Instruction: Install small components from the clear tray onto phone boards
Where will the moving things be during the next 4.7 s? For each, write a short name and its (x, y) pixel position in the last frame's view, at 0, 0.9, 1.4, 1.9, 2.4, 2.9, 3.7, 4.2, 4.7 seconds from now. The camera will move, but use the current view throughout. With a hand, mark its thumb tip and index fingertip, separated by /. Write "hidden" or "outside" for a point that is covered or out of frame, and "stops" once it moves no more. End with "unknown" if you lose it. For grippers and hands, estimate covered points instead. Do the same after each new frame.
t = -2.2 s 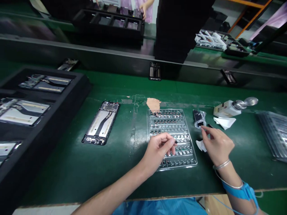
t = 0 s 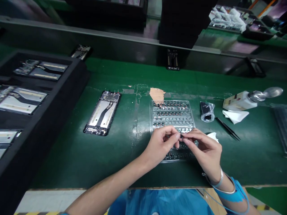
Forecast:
phone frame with board and black flex cable: (173, 60) (173, 60) (173, 60) (173, 60) (184, 44) (150, 117) (182, 172) (186, 171) (185, 171)
small black component: (182, 136) (178, 132) (179, 131) (160, 118) (142, 106) hidden hidden hidden hidden
left hand: (181, 134)/(180, 142) (179, 130)/(178, 138) (180, 129)/(178, 138) (165, 159)/(164, 173) (140, 101)/(141, 111) (148, 106)/(150, 113) (163, 129)/(168, 129) (161, 131)/(168, 132) (164, 138)/(170, 136)
right hand: (185, 141)/(183, 137) (207, 130)/(206, 131) (190, 122)/(187, 123) (190, 69)/(196, 66) (182, 64)/(191, 62) (174, 134)/(177, 112) (175, 135)/(173, 135) (178, 136)/(174, 134) (178, 138)/(175, 135)

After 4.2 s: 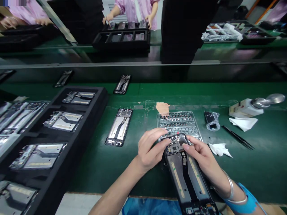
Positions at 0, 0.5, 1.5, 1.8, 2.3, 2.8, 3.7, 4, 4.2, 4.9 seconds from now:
phone frame with board and black flex cable: (187, 174) (187, 174) (178, 173) (178, 175) (179, 179) (178, 178) (173, 163) (174, 162) (174, 161) (175, 87)
left hand: (166, 141)/(172, 142) (169, 147)/(174, 145) (180, 150)/(181, 145) (179, 147)/(178, 147) (181, 150)/(177, 150) (182, 149)/(177, 149) (164, 142)/(192, 151) (164, 143)/(192, 153) (165, 142)/(192, 152) (167, 133)/(162, 117)
right hand: (182, 145)/(179, 144) (181, 147)/(180, 145) (181, 144)/(186, 147) (181, 145)/(186, 148) (180, 148)/(187, 151) (180, 148)/(187, 152) (194, 142)/(192, 141) (193, 143)/(193, 142) (194, 140)/(192, 139) (184, 92)/(182, 92)

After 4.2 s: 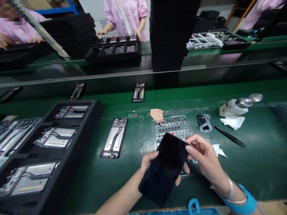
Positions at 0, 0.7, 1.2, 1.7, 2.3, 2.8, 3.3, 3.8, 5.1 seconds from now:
phone frame with board and black flex cable: (164, 170) (165, 94) (169, 88) stops
small black component: hidden hidden hidden hidden (179, 166) (179, 159) (171, 156) (171, 151) (167, 148)
left hand: (158, 150)/(186, 157) (161, 140)/(155, 124) (153, 135)/(151, 125) (152, 135)/(150, 127) (157, 139)/(158, 135) (178, 162)/(170, 165) (174, 154)/(170, 156) (173, 149)/(172, 155) (167, 145)/(165, 153)
right hand: (187, 145)/(185, 143) (174, 98)/(173, 98) (178, 118)/(177, 114) unknown

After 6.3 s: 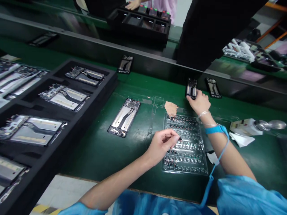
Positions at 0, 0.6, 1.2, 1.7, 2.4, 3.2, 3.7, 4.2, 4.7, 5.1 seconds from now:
phone frame with board and black flex cable: (192, 88) (188, 89) (198, 169) (199, 178) (199, 178) (202, 169) (203, 203) outside outside (187, 183)
small black component: (180, 139) (176, 133) (188, 148) hidden hidden hidden hidden hidden hidden hidden
left hand: (180, 136)/(178, 143) (177, 131)/(176, 136) (188, 148)/(189, 152) (184, 151)/(190, 153) (184, 154)/(184, 155) (179, 135)/(179, 129) (202, 181)/(205, 164) (207, 191)/(215, 174) (204, 188)/(210, 170) (190, 152)/(186, 141)
right hand: (187, 97)/(196, 91) (190, 98)/(199, 89) (201, 144)/(196, 135) (191, 154)/(187, 149) (190, 151)/(186, 146) (204, 142)/(201, 138) (175, 134)/(173, 132) (158, 132)/(157, 132) (161, 135)/(157, 137) (194, 130)/(194, 130)

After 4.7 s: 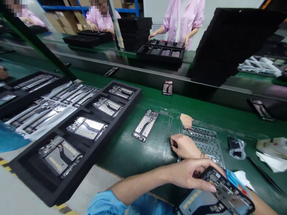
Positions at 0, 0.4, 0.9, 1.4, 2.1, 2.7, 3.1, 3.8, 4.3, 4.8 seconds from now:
phone frame with board and black flex cable: (213, 198) (203, 181) (206, 176) (205, 175) (203, 179) (207, 177) (219, 160) (213, 161) (212, 118) (226, 105)
left hand: (221, 192)/(228, 180) (206, 160)/(202, 151) (202, 155)/(200, 149) (202, 155)/(201, 151) (205, 158)/(200, 159) (205, 160)/(200, 152) (206, 175)/(214, 155) (197, 147)/(220, 171) (198, 120)/(198, 115) (200, 113)/(202, 108)
right hand: (176, 145)/(173, 146) (209, 141)/(210, 142) (205, 156)/(199, 152) (207, 154)/(205, 150) (203, 158)/(203, 157) (206, 157)/(207, 153) (223, 153)/(217, 145) (222, 155)/(219, 155) (215, 150)/(211, 147) (210, 147)/(206, 148)

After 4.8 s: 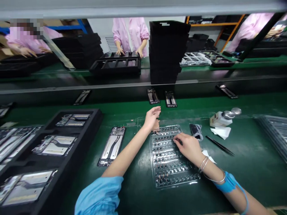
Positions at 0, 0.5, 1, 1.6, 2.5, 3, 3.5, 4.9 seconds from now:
phone frame with board and black flex cable: (153, 96) (153, 96) (153, 96) (153, 96) (153, 96) (153, 96) (153, 96) (167, 97)
small black component: hidden (161, 148) (159, 157) (158, 159) (163, 169) (163, 170) (163, 172) (152, 156)
left hand: (160, 112)/(161, 107) (147, 148)/(151, 144) (156, 158)/(156, 164) (158, 159)/(156, 166) (162, 167)/(164, 173) (163, 172)/(164, 180) (163, 171)/(162, 180) (151, 155)/(152, 161)
right hand: (175, 140)/(174, 142) (163, 149)/(164, 153) (160, 155)/(161, 160) (162, 162)/(162, 165) (183, 153)/(185, 155) (189, 147)/(191, 147) (199, 140)/(201, 139) (170, 100)/(180, 97)

